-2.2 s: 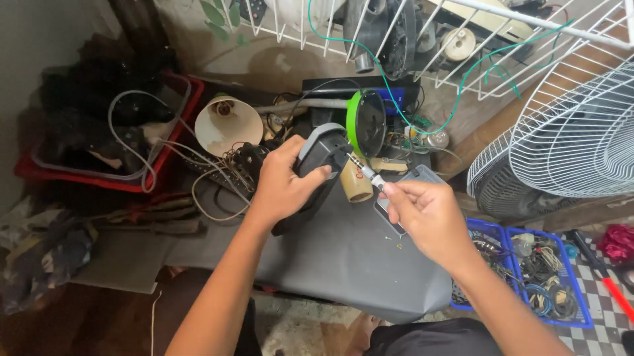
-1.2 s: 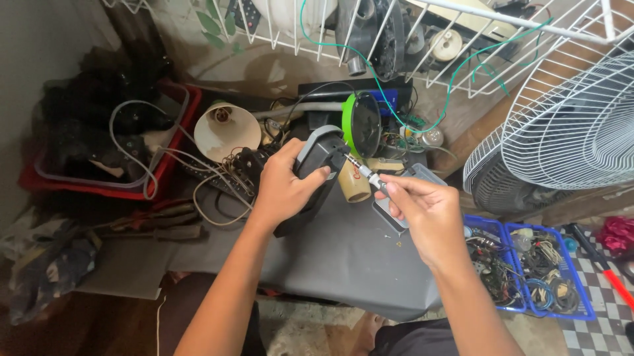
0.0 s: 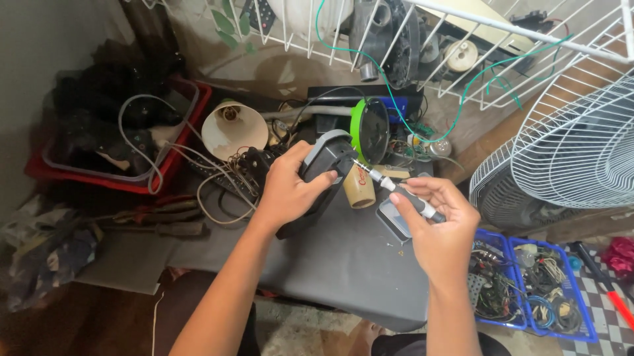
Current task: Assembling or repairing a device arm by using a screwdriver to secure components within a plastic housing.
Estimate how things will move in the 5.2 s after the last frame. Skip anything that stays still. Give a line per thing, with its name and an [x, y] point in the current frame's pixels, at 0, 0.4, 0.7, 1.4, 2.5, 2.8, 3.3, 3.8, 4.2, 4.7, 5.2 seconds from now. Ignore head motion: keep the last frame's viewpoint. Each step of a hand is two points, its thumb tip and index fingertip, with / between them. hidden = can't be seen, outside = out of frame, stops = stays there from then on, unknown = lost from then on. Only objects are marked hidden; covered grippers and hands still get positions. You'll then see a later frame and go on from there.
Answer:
right hand: [395, 194]/[410, 183] [405, 193]/[401, 184] [391, 198]/[409, 180] [394, 198]/[405, 185] [410, 193]/[402, 192] [398, 201]/[410, 191] [403, 197]/[406, 190] [417, 191]/[400, 196] [392, 204]/[411, 186] [401, 196]/[403, 191] [401, 205]/[411, 193]

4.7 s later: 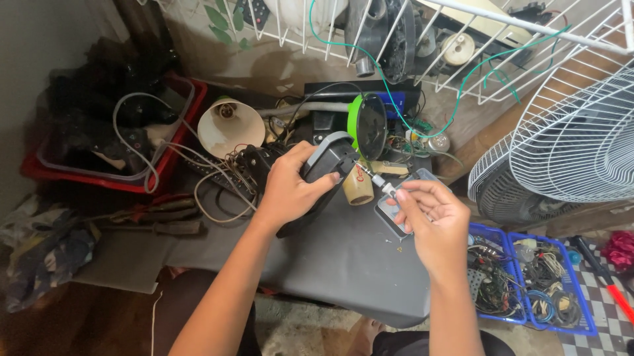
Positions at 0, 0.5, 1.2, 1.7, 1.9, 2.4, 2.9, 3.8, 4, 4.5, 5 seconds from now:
black and grey plastic device housing with arm: [322, 174] [322, 173] [330, 177] [349, 170] [351, 172] [325, 189] [325, 189] [325, 189] [325, 189] [332, 182] [321, 160]
silver precision screwdriver: [391, 191] [393, 189] [416, 200] [414, 206] [413, 208] [410, 214] [413, 218] [414, 213] [415, 198] [389, 190] [377, 185]
left hand: [334, 176]/[330, 157] [332, 175]/[328, 157] [346, 185]/[336, 162] [354, 187]/[346, 151] [351, 188]/[350, 138] [375, 203]/[388, 188] [373, 209]/[374, 211] [391, 233]/[390, 224] [377, 203]/[378, 191] [348, 193]/[327, 177] [330, 163]/[326, 153]
right hand: [400, 193]/[401, 187] [400, 202]/[410, 189] [424, 205]/[426, 195] [423, 209]/[425, 200] [422, 211]/[424, 201] [421, 217]/[423, 204] [424, 221]/[424, 210] [422, 216]/[423, 205] [419, 206]/[420, 194] [387, 195]/[385, 181] [378, 189]/[373, 174]

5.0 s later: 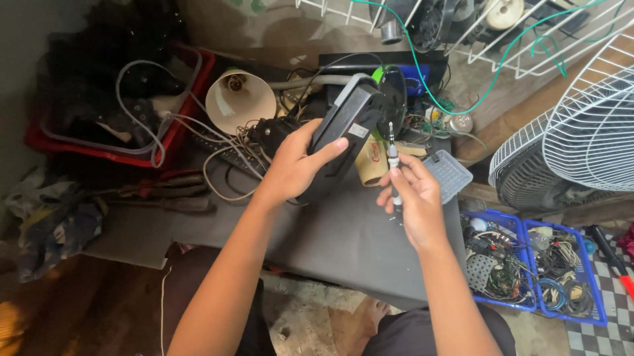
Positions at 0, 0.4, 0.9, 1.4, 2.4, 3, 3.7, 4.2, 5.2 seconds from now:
silver precision screwdriver: [394, 166] [378, 184] [359, 187] [359, 185] [366, 189] [364, 193] [364, 190] [368, 193] [361, 193]
left hand: [346, 140]/[341, 130] [339, 136]/[335, 134] [339, 136]/[332, 143] [339, 136]/[333, 143] stops
right hand: [395, 170]/[390, 154] [376, 193]/[380, 182] [360, 194]/[362, 186] [363, 193]/[365, 186] [382, 183]/[368, 184] [365, 195]/[366, 205] [377, 193]/[381, 227] [366, 198]/[366, 191] [374, 195]/[362, 213]

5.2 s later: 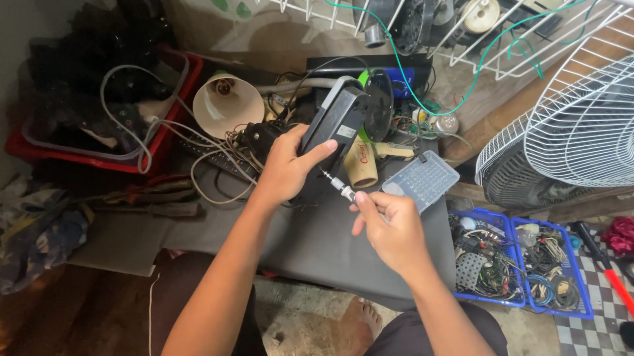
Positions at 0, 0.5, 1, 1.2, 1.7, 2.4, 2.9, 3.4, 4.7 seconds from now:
silver precision screwdriver: [350, 195] [359, 197] [359, 195] [364, 193] [362, 192] [364, 195] [363, 195] [359, 195] [357, 193]
right hand: [362, 197]/[351, 215] [355, 202]/[358, 191] [367, 190]/[364, 221] [360, 197]/[360, 190] [371, 185]/[370, 217] [376, 189]/[364, 202] [372, 199]/[384, 186] [370, 194]/[368, 191] [365, 194]/[366, 192]

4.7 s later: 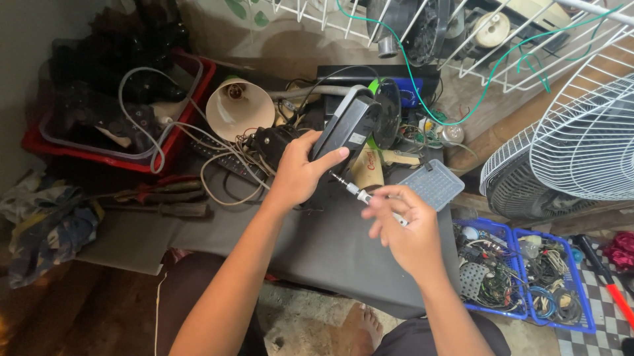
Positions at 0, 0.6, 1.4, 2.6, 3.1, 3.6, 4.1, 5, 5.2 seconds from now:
black and grey plastic device housing with arm: [338, 139] [339, 141] [337, 140] [339, 140] [347, 155] [355, 161] stops
silver precision screwdriver: [367, 198] [364, 199] [363, 198] [380, 198] [396, 197] [407, 201] [414, 208] [422, 214] [421, 213]
left hand: [347, 150]/[339, 144] [347, 151]/[338, 147] [349, 150]/[340, 144] [347, 149]/[339, 143] [357, 171]/[343, 149] [382, 184]/[388, 161] [397, 196]/[397, 176] [388, 227]/[388, 227] [390, 229]/[387, 225]
right hand: [374, 199]/[375, 198] [375, 196]/[369, 202] [366, 203]/[373, 193] [381, 204]/[379, 196] [399, 208]/[397, 198] [411, 209]/[409, 198] [418, 218]/[415, 207] [427, 219]/[424, 212] [426, 219]/[423, 212]

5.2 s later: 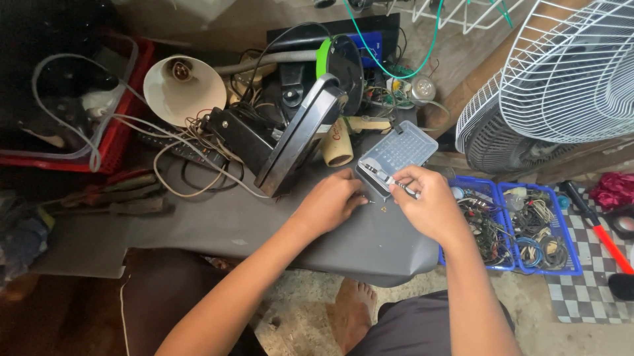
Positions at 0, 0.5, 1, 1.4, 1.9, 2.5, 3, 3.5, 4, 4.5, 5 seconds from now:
black and grey plastic device housing with arm: [297, 136] [299, 129] [288, 120] [267, 118] [256, 122] [273, 122] [271, 129] stops
silver precision screwdriver: [391, 180] [372, 175] [361, 164] [347, 165] [331, 167] [335, 168] [332, 175] [323, 171] [329, 173] [327, 168] [323, 170]
left hand: [362, 200]/[359, 197] [316, 143]/[284, 92] [300, 148]/[288, 130] [280, 134]/[267, 135] [272, 138]/[250, 146] [284, 143]/[270, 137] [278, 149]/[271, 140] [276, 146]/[264, 143] stops
right hand: [396, 186]/[393, 179] [375, 180]/[372, 174] [368, 172]/[364, 161] [353, 173]/[352, 163] [337, 174]/[335, 166] [343, 170]/[338, 167] [341, 172]/[330, 189] [328, 182]/[336, 191] [336, 182]/[333, 166] [339, 169]/[331, 187] [329, 175]/[336, 194]

